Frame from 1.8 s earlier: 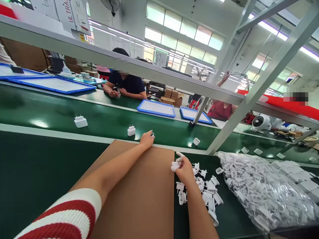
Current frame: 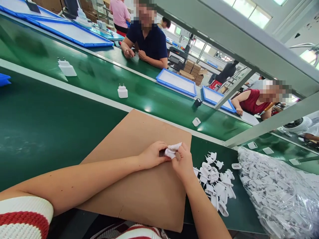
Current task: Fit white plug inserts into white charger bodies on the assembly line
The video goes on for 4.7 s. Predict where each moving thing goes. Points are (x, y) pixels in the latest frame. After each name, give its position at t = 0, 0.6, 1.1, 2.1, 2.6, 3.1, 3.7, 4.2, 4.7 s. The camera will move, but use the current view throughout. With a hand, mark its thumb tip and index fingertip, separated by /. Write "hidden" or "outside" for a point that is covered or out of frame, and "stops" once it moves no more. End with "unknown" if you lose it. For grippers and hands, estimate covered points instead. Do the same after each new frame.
white charger body: (164, 153) (170, 126) (157, 104) (129, 100) stops
white plug insert: (170, 153) (171, 123) (156, 101) (128, 96) stops
white charger body: (196, 121) (196, 121) (196, 121) (172, 156) (164, 154) (165, 154) (166, 122) (156, 103) (109, 92)
white plug insert: hidden hidden (199, 158) (180, 152) (168, 152) (169, 152) (167, 119) (156, 100) (107, 87)
left hand: (171, 158)/(170, 154) (169, 131)/(169, 125) (161, 105)/(155, 94) (174, 162)/(170, 153) (172, 159)/(168, 156) (173, 160)/(169, 157) (167, 125)/(166, 125) (160, 107)/(156, 96) (176, 159)/(174, 151)
right hand: (173, 155)/(168, 150) (193, 172)/(190, 157) (196, 159)/(191, 153) (178, 149)/(178, 146) (177, 154)/(170, 148) (176, 156)/(174, 158) (173, 153)/(172, 142) (170, 157)/(165, 146) (174, 152)/(174, 141)

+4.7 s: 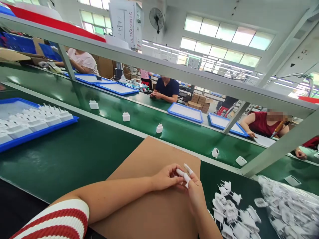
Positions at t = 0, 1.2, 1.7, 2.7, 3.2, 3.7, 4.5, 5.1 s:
white charger body: (215, 153) (215, 153) (215, 153) (215, 153) (215, 153) (187, 149) (170, 177) (167, 176)
white plug insert: hidden hidden hidden hidden (207, 179) (189, 175) (186, 181) (185, 180)
left hand: (185, 183)/(184, 176) (182, 187)/(183, 180) (179, 185)/(182, 176) (180, 189)/(181, 173) (179, 142)/(173, 133) (182, 148)/(180, 144) (173, 183)/(174, 177) (172, 182)/(174, 178)
right hand: (182, 175)/(183, 165) (181, 177)/(180, 170) (184, 178)/(186, 169) (223, 201)/(226, 199) (216, 188)/(213, 184) (200, 182)/(197, 178) (186, 185)/(184, 179) (186, 187)/(181, 173)

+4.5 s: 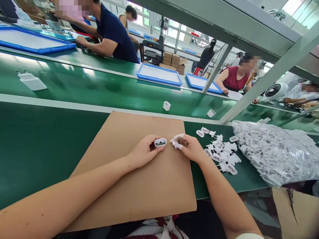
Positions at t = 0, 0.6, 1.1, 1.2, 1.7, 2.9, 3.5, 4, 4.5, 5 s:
white charger body: (160, 142) (157, 143) (157, 143) (156, 143) (154, 144) (149, 105) (137, 102) (128, 99) stops
white plug insert: (175, 142) (174, 141) (180, 138) (178, 137) (164, 141) (150, 102) (137, 98) (127, 95) stops
white charger body: (166, 106) (166, 106) (166, 106) (166, 106) (166, 106) (166, 106) (167, 121) (169, 139) (156, 145) (157, 146)
white plug insert: hidden hidden hidden hidden hidden (197, 133) (190, 133) (184, 132) (164, 144) (164, 142)
left hand: (164, 147)/(163, 141) (162, 147)/(164, 142) (162, 149)/(162, 139) (162, 149)/(162, 141) (161, 147)/(160, 144) (153, 107)/(152, 103) unknown
right hand: (177, 145)/(174, 141) (178, 146)/(169, 137) (174, 138)/(174, 137) (171, 137)/(172, 136) (166, 142)/(159, 140) (199, 133)/(197, 130) unknown

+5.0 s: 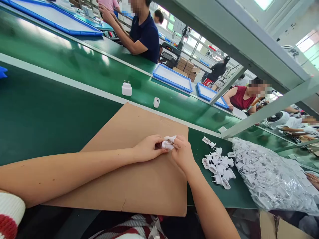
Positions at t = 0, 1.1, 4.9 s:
white charger body: (165, 145) (100, 80) (100, 80)
white plug insert: (168, 143) (97, 74) (97, 74)
right hand: (172, 148)/(164, 145) (198, 133)/(196, 131) unknown

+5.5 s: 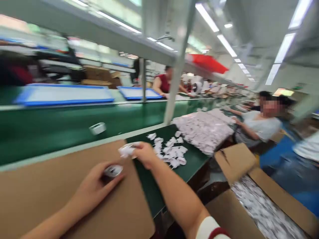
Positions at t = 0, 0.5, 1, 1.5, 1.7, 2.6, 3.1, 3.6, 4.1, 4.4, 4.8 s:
white charger body: hidden (122, 169) (124, 168) (120, 170) (120, 168) hidden hidden (21, 139) stops
white plug insert: (126, 151) (133, 155) (130, 161) (125, 162) (125, 162) hidden hidden (29, 130) stops
white charger body: (98, 128) (98, 128) (98, 128) (98, 128) (98, 128) hidden hidden hidden (126, 172) stops
white plug insert: hidden hidden hidden hidden hidden hidden hidden (137, 145) (117, 164) (116, 164) (110, 170)
right hand: (119, 155)/(123, 151) (111, 164)/(115, 152) (114, 169)/(109, 168) (122, 170)/(117, 172) (119, 173)/(113, 170) (144, 146)/(146, 144) unknown

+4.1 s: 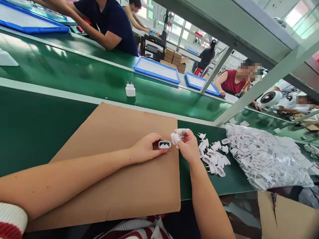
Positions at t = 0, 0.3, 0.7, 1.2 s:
white plug insert: (175, 138) (176, 138) (171, 139) (162, 144)
left hand: (167, 151)/(165, 145) (167, 154)/(169, 140) (165, 153)/(164, 143) (167, 153)/(160, 151)
right hand: (173, 135)/(177, 132) (174, 137)/(175, 133) (169, 139)/(170, 137) (167, 146)/(161, 145)

